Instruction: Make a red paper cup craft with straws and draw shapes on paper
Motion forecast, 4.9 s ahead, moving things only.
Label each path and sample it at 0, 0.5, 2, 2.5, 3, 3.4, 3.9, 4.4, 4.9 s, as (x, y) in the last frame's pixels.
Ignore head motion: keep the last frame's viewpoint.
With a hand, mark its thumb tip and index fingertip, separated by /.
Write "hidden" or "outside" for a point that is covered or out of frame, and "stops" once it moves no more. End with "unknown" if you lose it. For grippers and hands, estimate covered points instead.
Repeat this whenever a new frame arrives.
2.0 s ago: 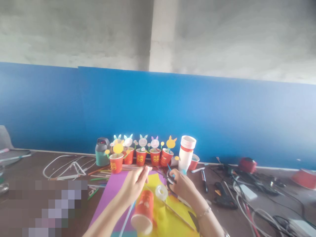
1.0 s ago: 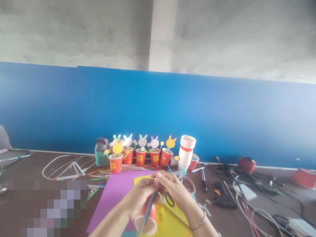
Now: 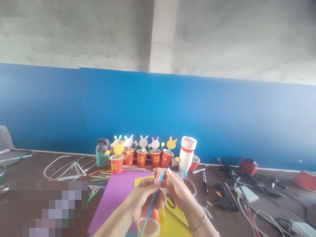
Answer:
bunch of blue, orange and white straws: (154, 199) (155, 204) (162, 199) (146, 178) (141, 173) (149, 178) (143, 169) (153, 177) (166, 184)
black-handled scissors: (170, 199) (170, 199) (170, 199) (169, 192) (166, 198) (163, 205) (174, 186) (173, 204) (173, 204)
left hand: (162, 181)/(166, 188) (168, 187)/(167, 191) (170, 194)/(172, 197) (148, 168)/(149, 167) (144, 164)/(144, 163) (155, 173)/(155, 173) (149, 166)/(149, 164) (159, 180)/(160, 180) (149, 184)/(155, 182)
right hand: (164, 170)/(156, 173) (159, 171)/(158, 179) (164, 166)/(166, 178) (176, 199)/(171, 193) unknown

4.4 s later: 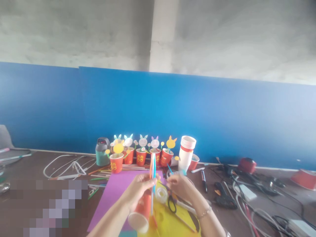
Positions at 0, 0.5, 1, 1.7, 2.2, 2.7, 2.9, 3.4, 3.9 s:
red paper cup with gold print: (141, 213) (141, 213) (143, 215) (159, 201) (141, 185) (154, 205) (148, 198) (140, 186) (149, 197)
bunch of blue, orange and white straws: (153, 176) (166, 183) (166, 182) (165, 181) (187, 163) (162, 197) (168, 199) (164, 197) (155, 179)
left hand: (159, 179)/(160, 180) (149, 183)/(155, 181) (133, 214)/(150, 204) (154, 215)/(159, 188) (134, 183)/(143, 181) (141, 204)/(154, 195) (137, 195)/(151, 192) (129, 183)/(145, 182) (137, 195)/(149, 184)
right hand: (169, 184)/(169, 188) (167, 165)/(165, 168) (169, 164)/(167, 165) (162, 171)/(160, 170) (191, 157)/(188, 154) (157, 179)/(160, 185) (160, 188)/(166, 192) (158, 181)/(161, 185) (155, 180)/(156, 187)

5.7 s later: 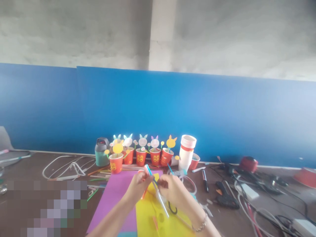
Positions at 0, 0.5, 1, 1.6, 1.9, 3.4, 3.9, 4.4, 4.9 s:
red paper cup with gold print: (144, 190) (144, 190) (144, 190) (144, 190) (144, 190) (144, 190) (144, 190) (145, 182) (156, 198)
bunch of blue, orange and white straws: (155, 186) (156, 192) (160, 192) (159, 191) (162, 195) (153, 183) (160, 190) (174, 167) (169, 177)
left hand: (157, 175)/(155, 182) (161, 191)/(150, 194) unknown
right hand: (161, 186)/(159, 190) (162, 185)/(160, 180) (160, 175)/(162, 179) (162, 172)/(162, 177) (160, 179)/(162, 183) (157, 177)/(154, 175) (155, 179)/(157, 180) (179, 158)/(178, 157) (168, 173)/(166, 173)

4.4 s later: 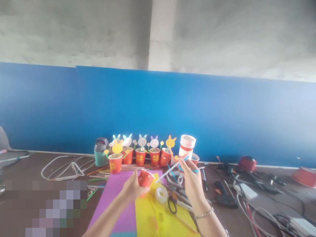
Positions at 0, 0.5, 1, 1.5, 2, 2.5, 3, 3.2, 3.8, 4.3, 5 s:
red paper cup with gold print: (145, 182) (155, 198) (158, 201) (156, 199) (156, 199) (156, 202) (156, 202) (156, 198) (156, 198) (157, 196) (160, 186)
bunch of blue, orange and white straws: (174, 167) (169, 176) (164, 183) (163, 184) (163, 184) (162, 185) (161, 186) (164, 179) (159, 183) (156, 183) (164, 182)
left hand: (149, 188)/(145, 168) (152, 214)/(164, 196) (150, 221)/(160, 188) (146, 216)/(160, 189) (146, 216)/(160, 190) (145, 220)/(160, 193) (147, 213)/(162, 194) (147, 208)/(163, 193) (147, 202)/(161, 193) (157, 198)/(163, 180) (161, 203)/(161, 177)
right hand: (179, 158)/(178, 157) (167, 173)/(166, 173) (161, 183)/(160, 186) (160, 186)/(157, 187) (160, 186)/(157, 187) (160, 187)/(155, 188) (158, 189)/(155, 191) (163, 174)/(161, 176) (156, 186)/(155, 189) (158, 183)/(153, 177) (168, 176)/(168, 179)

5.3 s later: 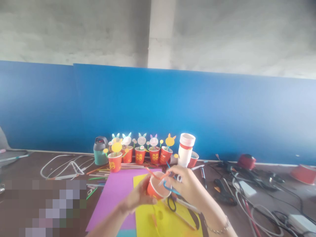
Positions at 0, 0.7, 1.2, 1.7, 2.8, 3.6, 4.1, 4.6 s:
red paper cup with gold print: (159, 186) (157, 186) (158, 187) (159, 189) (158, 198) stops
left hand: (158, 204)/(162, 176) (163, 201)/(161, 178) (164, 204)/(161, 181) (164, 207)/(163, 183) (165, 224)/(166, 196) (168, 232)/(168, 197) (168, 226)/(166, 195) (167, 227)/(166, 195)
right hand: (167, 177)/(166, 181) (162, 176)/(158, 180) (168, 187)/(161, 186) (167, 187)/(161, 189) (168, 195)/(164, 205) (164, 194)/(162, 206) (162, 192)/(161, 206) (163, 192)/(161, 200)

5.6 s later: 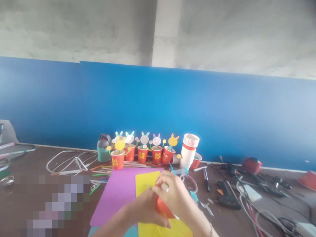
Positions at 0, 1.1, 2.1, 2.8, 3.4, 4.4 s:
red paper cup with gold print: (165, 204) (157, 182) (159, 184) (159, 185) (155, 182) (150, 175)
bunch of blue, orange and white straws: hidden (158, 183) (161, 190) (163, 189) (150, 164) (149, 163)
left hand: (169, 229)/(169, 209) (160, 191)/(158, 171) (160, 194)/(160, 175) (161, 193)/(159, 175) (154, 185)/(161, 176) (157, 177)/(149, 166)
right hand: (156, 186)/(155, 191) (158, 172)/(159, 179) (163, 179)/(159, 189) (161, 173)/(160, 181) (164, 167)/(162, 170) (162, 171)/(162, 176)

